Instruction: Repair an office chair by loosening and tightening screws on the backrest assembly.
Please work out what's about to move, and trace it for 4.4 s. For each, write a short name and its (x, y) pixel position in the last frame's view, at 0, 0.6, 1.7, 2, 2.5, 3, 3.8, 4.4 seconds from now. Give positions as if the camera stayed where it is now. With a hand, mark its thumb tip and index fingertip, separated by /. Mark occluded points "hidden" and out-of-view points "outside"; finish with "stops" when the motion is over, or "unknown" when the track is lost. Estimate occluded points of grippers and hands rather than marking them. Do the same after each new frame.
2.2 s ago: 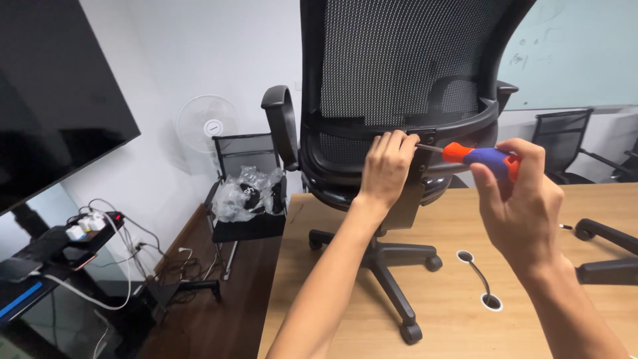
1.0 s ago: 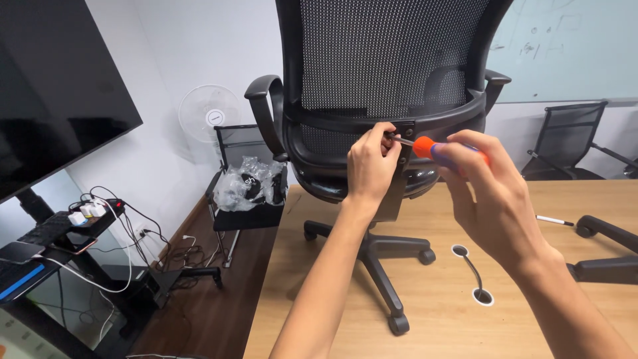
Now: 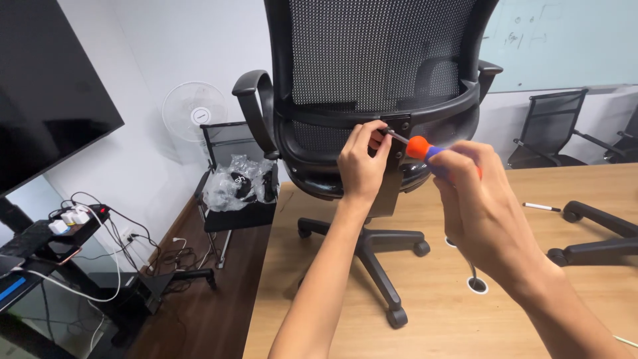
orange and blue screwdriver: (429, 153) (425, 155) (431, 157) (435, 150) (430, 139) (422, 147) (417, 148) (430, 142)
right hand: (437, 177)/(444, 153) (431, 176)/(451, 141) (427, 175)/(451, 157) (432, 166)/(449, 148) (435, 151)/(459, 120) (435, 171)/(435, 153) (421, 171)/(429, 147) (438, 160)/(469, 129)

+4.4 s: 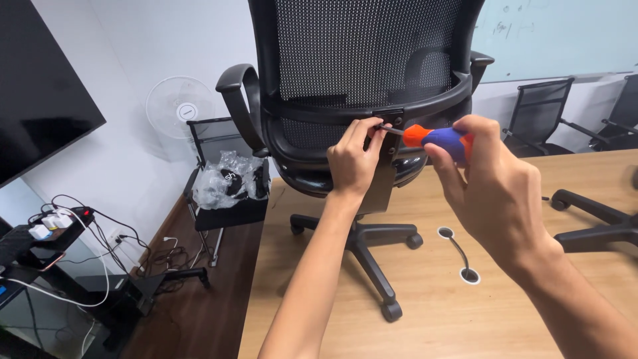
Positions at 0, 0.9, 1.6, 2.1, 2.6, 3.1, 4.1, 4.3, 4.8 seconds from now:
orange and blue screwdriver: (427, 138) (426, 136) (416, 140) (420, 146) (424, 139) (415, 152) (428, 146) (430, 145) (425, 148)
right hand: (435, 156)/(467, 123) (430, 146)/(456, 116) (433, 170)/(422, 156) (427, 175)/(429, 148) (428, 149)/(457, 101) (426, 182)/(417, 158) (424, 167)/(436, 144) (437, 161)/(461, 136) (414, 180)/(433, 158)

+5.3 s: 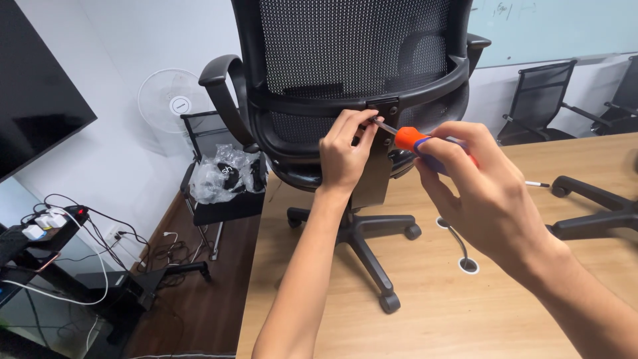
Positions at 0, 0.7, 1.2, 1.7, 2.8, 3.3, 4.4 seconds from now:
orange and blue screwdriver: (418, 143) (421, 141) (412, 147) (410, 140) (408, 137) (417, 135) (430, 134)
right hand: (421, 167)/(428, 146) (420, 168)/(438, 126) (439, 189)/(410, 178) (418, 173)/(410, 140) (435, 182)/(394, 150) (421, 150)/(424, 133) (436, 145)/(439, 136)

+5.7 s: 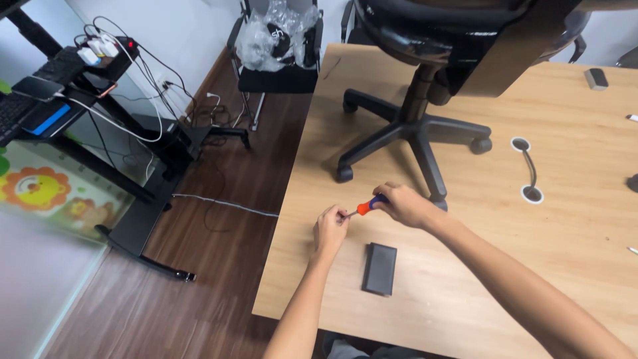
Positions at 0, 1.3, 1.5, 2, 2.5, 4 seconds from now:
orange and blue screwdriver: (368, 206) (380, 235) (387, 243) (390, 242) (383, 224) (335, 238)
black screw: (343, 216) (354, 241) (364, 242) (364, 247) hidden hidden
black rectangular plastic cover: (380, 269) (380, 269) (380, 269) (374, 267) (374, 249) (324, 248)
left hand: (348, 216)/(343, 214) (356, 251)/(356, 245) (366, 252)/(366, 242) (372, 255)/(366, 242) (354, 232)/(359, 235) (326, 255)/(324, 243)
right hand: (373, 205)/(376, 194) (387, 229)/(389, 231) (392, 241)/(397, 241) (382, 255)/(393, 251) (381, 245)/(382, 226) (338, 256)/(338, 250)

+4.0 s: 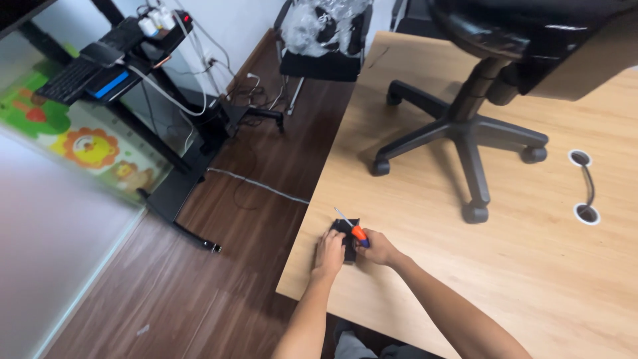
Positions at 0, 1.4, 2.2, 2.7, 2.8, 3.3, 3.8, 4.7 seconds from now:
orange and blue screwdriver: (356, 230) (408, 199) outside outside outside outside outside outside
left hand: (345, 246)/(344, 234) (393, 208)/(393, 193) (588, 61)/(605, 38) outside outside outside outside outside
right hand: (357, 249)/(358, 243) (401, 210)/(406, 207) (621, 147)/(615, 137) outside outside outside outside outside

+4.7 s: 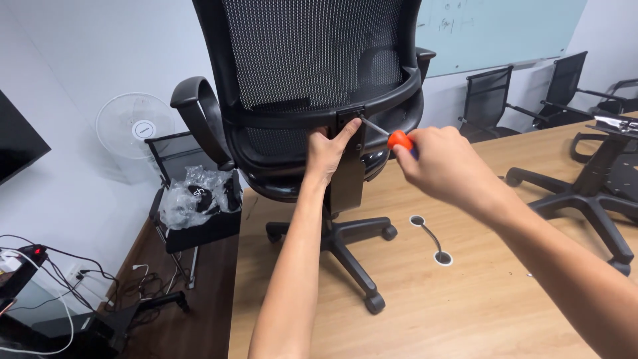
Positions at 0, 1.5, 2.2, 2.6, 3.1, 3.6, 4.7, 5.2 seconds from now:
orange and blue screwdriver: (402, 143) (396, 131) (389, 130) (396, 132) (396, 133) (399, 128) (391, 132) (393, 131)
black screw: (361, 117) (354, 117) stops
right hand: (398, 148)/(406, 158) (412, 152)/(399, 134) (393, 159)/(392, 123) (405, 151)/(403, 131) (405, 145)/(417, 128) (399, 145)/(423, 98) (390, 159)/(399, 116) (403, 152)/(398, 134)

